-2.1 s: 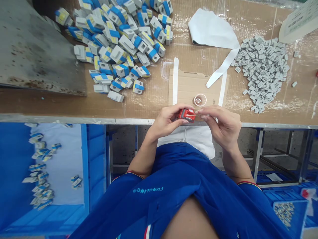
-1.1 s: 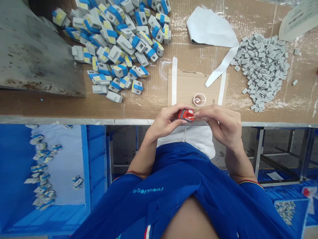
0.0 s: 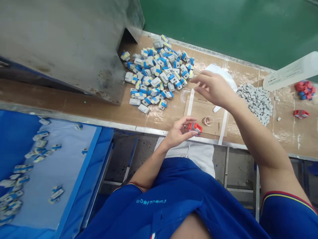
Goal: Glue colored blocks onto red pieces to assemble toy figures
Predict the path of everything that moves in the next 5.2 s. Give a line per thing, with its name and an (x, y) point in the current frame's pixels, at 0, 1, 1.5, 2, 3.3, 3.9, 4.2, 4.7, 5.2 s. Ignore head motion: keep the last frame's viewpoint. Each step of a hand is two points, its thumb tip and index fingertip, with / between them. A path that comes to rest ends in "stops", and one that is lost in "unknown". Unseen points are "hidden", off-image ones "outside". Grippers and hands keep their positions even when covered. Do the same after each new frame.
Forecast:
red toy torso piece: (195, 127) (197, 131) (198, 130) (196, 132) (201, 130) (207, 137) (207, 138) (201, 138) (202, 138)
gray, blue and yellow block: hidden (222, 120) (212, 134) (213, 136) (207, 135) (207, 146) (206, 147) (199, 148) (201, 146)
left hand: (198, 135)/(197, 122) (200, 139)/(203, 124) (199, 139)/(202, 128) (197, 135)/(201, 127) (212, 146)/(205, 124) (208, 156)/(207, 130) (206, 154)/(208, 132) (198, 154)/(197, 132) (198, 154)/(199, 132)
right hand: (195, 89)/(189, 85) (224, 123)/(218, 116) (214, 140)/(212, 131) (209, 144)/(215, 132) (202, 143)/(210, 135) (208, 150)/(209, 129) (208, 151)/(210, 133) (201, 155)/(203, 131) (203, 152)/(205, 133)

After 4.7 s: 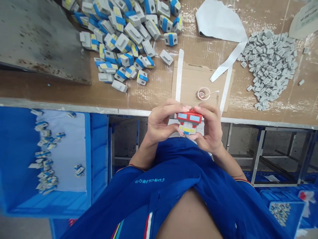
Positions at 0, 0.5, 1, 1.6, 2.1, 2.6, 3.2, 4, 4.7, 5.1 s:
red toy torso piece: (189, 118) (189, 117) (190, 117) (188, 116) (183, 112) (183, 112) (184, 113) (185, 111) stops
gray, blue and yellow block: (187, 129) (188, 128) (189, 129) (187, 128) (181, 124) (180, 125) (182, 125) (184, 123) stops
left hand: (186, 136)/(186, 110) (187, 137)/(187, 109) (189, 138)/(189, 113) (185, 137)/(185, 111) (177, 133)/(180, 106) (179, 135)/(179, 107) (179, 133)/(181, 107) (180, 131)/(182, 105) (179, 132)/(182, 105) (182, 133)/(185, 106)
right hand: (188, 138)/(191, 108) (191, 135)/(191, 110) (192, 135)/(193, 110) (189, 135)/(190, 108) (180, 136)/(186, 102) (180, 136)/(185, 104) (184, 136)/(187, 106) (187, 132)/(186, 104) (186, 132)/(185, 103) (187, 130)/(188, 103)

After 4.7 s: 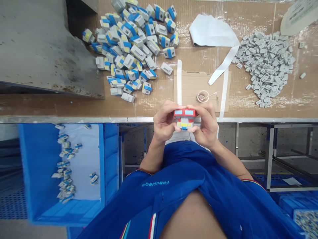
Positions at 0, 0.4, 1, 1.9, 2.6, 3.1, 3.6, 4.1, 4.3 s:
red toy torso piece: (185, 113) (187, 113) (188, 112) (188, 113) (187, 116) (189, 132) stops
gray, blue and yellow block: (185, 124) (187, 124) (187, 123) (187, 125) (187, 127) (188, 143) stops
left hand: (182, 133)/(183, 108) (184, 133)/(185, 109) (185, 131)/(187, 107) (185, 134)/(186, 110) (184, 138)/(185, 111) (187, 155)/(183, 128) (187, 155)/(186, 129) (189, 153)/(187, 125) (189, 152)/(187, 125)
right hand: (188, 132)/(185, 106) (189, 131)/(188, 106) (191, 130)/(188, 106) (192, 131)/(188, 107) (191, 134)/(188, 108) (193, 152)/(194, 123) (193, 148)/(190, 124) (194, 147)/(193, 123) (194, 147)/(193, 121)

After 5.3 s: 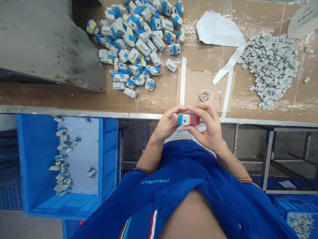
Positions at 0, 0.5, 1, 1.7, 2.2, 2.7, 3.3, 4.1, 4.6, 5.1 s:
red toy torso piece: (194, 119) (188, 122) (189, 123) (188, 125) (190, 125) (201, 119) outside outside stops
gray, blue and yellow block: (183, 119) (189, 112) (193, 111) (193, 112) (192, 111) (189, 105) outside hidden hidden hidden
left hand: (175, 113)/(191, 114) (181, 118)/(191, 116) (193, 134)/(190, 106) (191, 135)/(191, 107) (188, 137)/(190, 106) (196, 125)/(196, 101) outside outside unknown
right hand: (182, 128)/(184, 107) (186, 131)/(189, 108) (194, 131)/(193, 106) (196, 131)/(195, 107) (191, 130)/(194, 106) (199, 125)/(201, 99) (237, 98)/(228, 98) (238, 99)/(240, 105) (240, 96)/(242, 106) (240, 97)/(241, 108)

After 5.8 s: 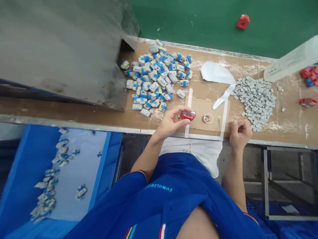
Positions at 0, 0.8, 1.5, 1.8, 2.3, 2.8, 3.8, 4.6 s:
thin glue applicator stick: (213, 118) (213, 117) (213, 117) (214, 117) (212, 119) (205, 122) (203, 121) (211, 117)
red toy torso piece: (188, 115) (196, 124) (194, 122) (194, 122) (195, 122) (194, 122) (196, 122) (188, 121)
left hand: (192, 122)/(190, 113) (201, 133)/(200, 121) (199, 127)/(197, 120) (199, 125)/(195, 121) (200, 124)/(196, 122) (201, 125)/(196, 122) (201, 126)/(197, 122) (195, 123)/(188, 121)
right hand: (234, 120)/(235, 129) (214, 120)/(214, 115) (217, 116)/(214, 117) (221, 115)/(218, 116) (220, 119)/(219, 119) (208, 123)/(207, 123) (206, 121)/(204, 123) (216, 116)/(215, 118)

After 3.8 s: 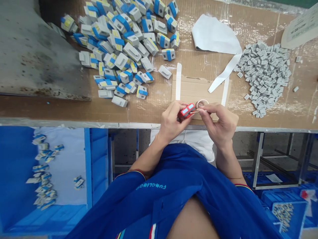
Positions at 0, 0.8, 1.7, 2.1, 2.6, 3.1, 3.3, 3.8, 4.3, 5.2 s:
thin glue applicator stick: (196, 112) (207, 105) (210, 106) stops
red toy torso piece: (187, 112) (177, 111) (175, 106) (189, 120) (194, 127) (193, 125) (191, 124) (190, 128) (190, 130) (190, 132)
small gray grille piece: hidden hidden hidden (242, 96) (201, 128) (199, 126) (197, 125) (197, 130) (196, 132) (195, 134)
left hand: (194, 115)/(189, 111) (186, 114)/(177, 110) (177, 117)/(176, 94) (189, 134)/(192, 111) (193, 133)/(200, 118) (192, 132)/(198, 117) (191, 130)/(196, 118) (189, 136)/(196, 120) (189, 136)/(196, 124) (189, 138)/(197, 125)
right hand: (199, 111)/(196, 113) (214, 103)/(212, 105) (240, 77)/(233, 75) (240, 95)/(237, 92) (200, 127)/(201, 127) (199, 124)/(198, 126) (194, 123)/(193, 126) (195, 132)/(197, 133) (194, 133)/(197, 134) (189, 136)/(195, 137)

